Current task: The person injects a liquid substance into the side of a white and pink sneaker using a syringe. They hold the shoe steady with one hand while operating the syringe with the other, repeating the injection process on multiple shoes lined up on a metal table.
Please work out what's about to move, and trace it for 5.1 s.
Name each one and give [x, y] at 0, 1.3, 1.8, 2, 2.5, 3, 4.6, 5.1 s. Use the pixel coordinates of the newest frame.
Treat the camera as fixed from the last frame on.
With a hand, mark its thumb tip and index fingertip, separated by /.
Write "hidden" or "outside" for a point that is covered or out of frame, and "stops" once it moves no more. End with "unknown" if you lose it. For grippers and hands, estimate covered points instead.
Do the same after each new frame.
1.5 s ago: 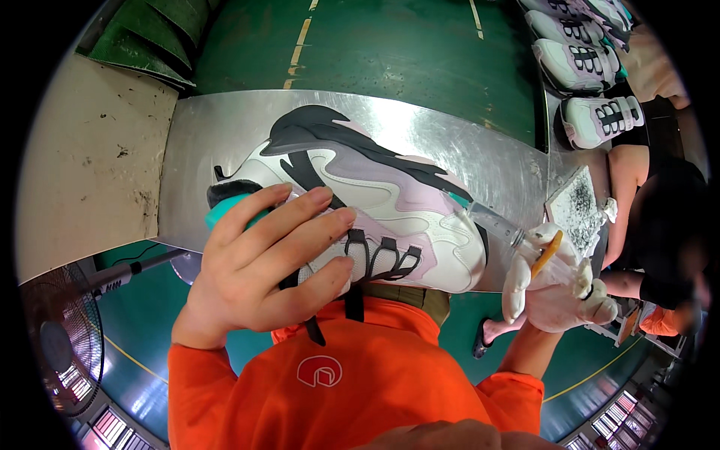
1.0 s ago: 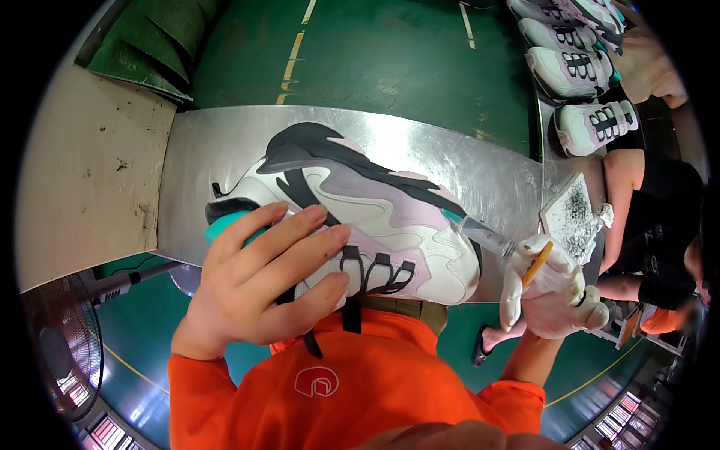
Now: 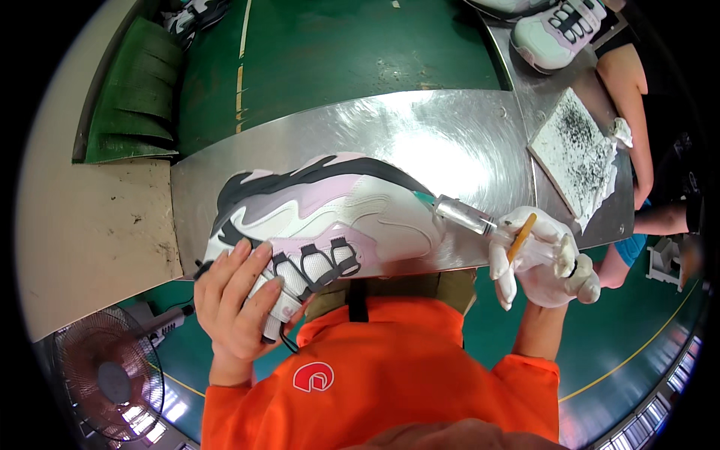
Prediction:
clear syringe with green tip: [470, 217] [464, 241] [431, 238] [429, 240] [444, 236] [295, 107] [533, 129] [491, 144]
white and pink sneaker: [315, 223] [331, 212] [332, 186] [342, 189] [306, 192] [260, 242] [302, 177] [274, 217]
left hand: [299, 293]/[275, 281] [301, 275]/[267, 245] [283, 252]/[258, 173] [312, 206]/[328, 131] [426, 190]/[423, 175] [149, 173]/[184, 82] [268, 264]/[287, 251] [213, 233]/[238, 210]
right hand: [594, 304]/[493, 212] [471, 368]/[468, 262] [420, 357]/[427, 308] [411, 354]/[420, 292] [436, 356]/[441, 268] [545, 263]/[429, 101] [503, 236]/[541, 139] [443, 251]/[472, 165]

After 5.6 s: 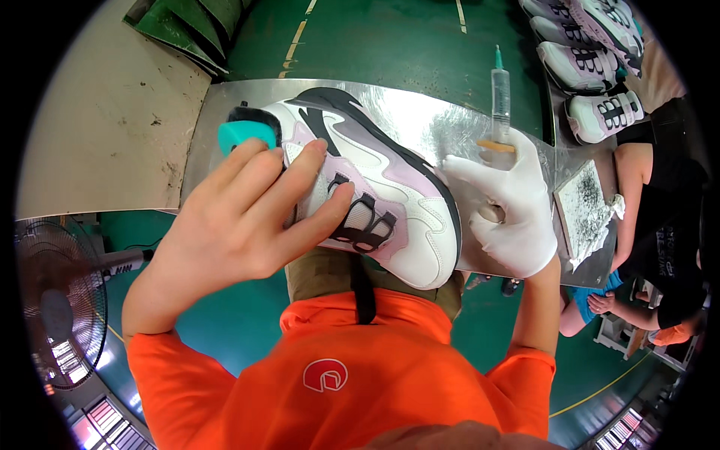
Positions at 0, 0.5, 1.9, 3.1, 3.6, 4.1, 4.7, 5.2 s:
clear syringe with green tip: [501, 103] [472, 98] [586, 220] [583, 238] [582, 246] [578, 235] [570, 225] [581, 222]
white and pink sneaker: [354, 186] [352, 183] [436, 86] outside outside stops
white and pink sneaker: [604, 116] [604, 116] [604, 116] [604, 116] [604, 116] [604, 116] [604, 116] [544, 122]
left hand: [279, 199]/[335, 187] [286, 205]/[339, 181] [346, 85]/[395, 50] outside outside outside [573, 105]/[582, 78] [539, 135]/[526, 77]
right hand: [486, 201]/[460, 162] [469, 186]/[438, 165] [540, 227]/[590, 210] [516, 258]/[560, 243] [519, 260]/[564, 249] [533, 255]/[572, 251] [520, 240]/[561, 231] [543, 211]/[572, 212]

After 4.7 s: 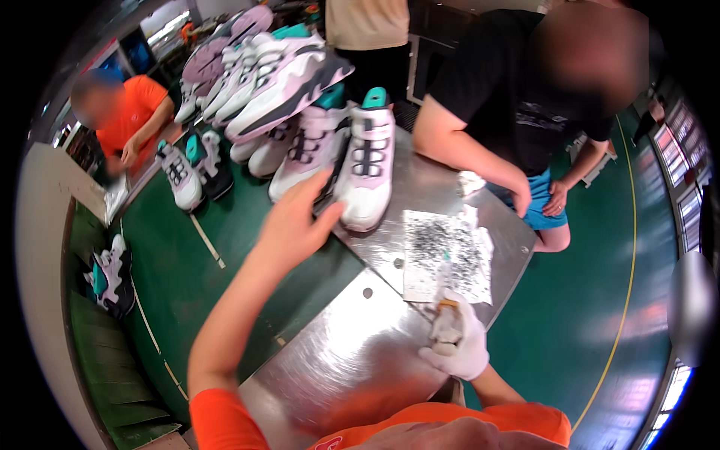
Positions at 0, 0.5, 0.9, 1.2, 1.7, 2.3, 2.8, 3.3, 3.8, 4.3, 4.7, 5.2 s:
clear syringe with green tip: [446, 283] [452, 265] [455, 306] [466, 299] [455, 289] [455, 317] [366, 411] [362, 417] [373, 421] [391, 404] [397, 407] [406, 412]
white and pink sneaker: [366, 163] [330, 273] [305, 439] [317, 442] outside outside outside outside outside outside stops
left hand: [335, 205]/[315, 168] [340, 288]/[284, 260] outside/[297, 440] [284, 442]/[284, 417] outside outside outside outside outside outside outside outside
right hand: [421, 352]/[444, 297] [411, 319]/[437, 268] [434, 360]/[445, 307] [458, 353]/[462, 301] [472, 335]/[457, 286] [475, 357]/[459, 317] [489, 422]/[381, 403] [475, 435]/[379, 405] [502, 434]/[392, 409] [516, 403]/[418, 390] [514, 411]/[420, 400] [519, 431]/[425, 406]

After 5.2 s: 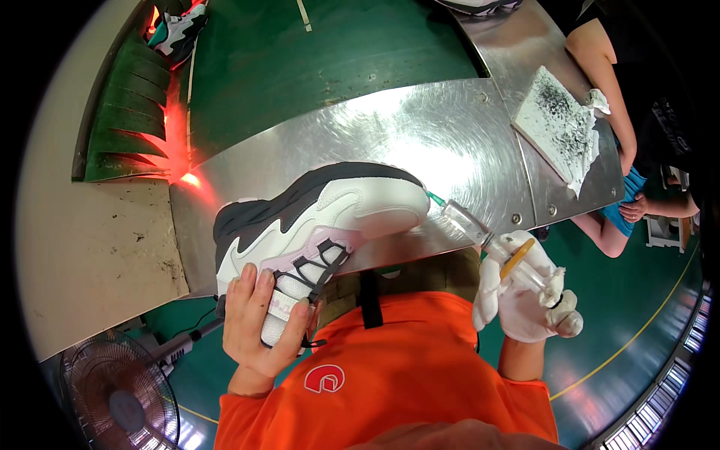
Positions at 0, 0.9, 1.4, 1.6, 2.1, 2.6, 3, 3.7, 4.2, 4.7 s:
clear syringe with green tip: [470, 226] [432, 203] [420, 205] [417, 208] [421, 202] [369, 80] [262, 82] [312, 110] [340, 111] [530, 150]
white and pink sneaker: [313, 234] [316, 185] [318, 163] [327, 155] [297, 175] [281, 231] [255, 180] [256, 172] [262, 169] [231, 22]
left hand: [309, 303]/[305, 302] [277, 241]/[262, 198] [271, 219]/[254, 154] [261, 200]/[281, 112] [402, 160]/[393, 149] [216, 104]/[255, 33] [168, 115]/[191, 82] [181, 125]/[210, 124] [189, 121]/[214, 110] outside
right hand: [570, 336]/[492, 234] [442, 343]/[434, 239] [419, 321]/[418, 244] [414, 323]/[420, 239] [427, 328]/[422, 230] [617, 304]/[448, 121] [441, 155]/[338, 57] [415, 162]/[351, 104] [486, 171]/[380, 102] [485, 194]/[529, 151]

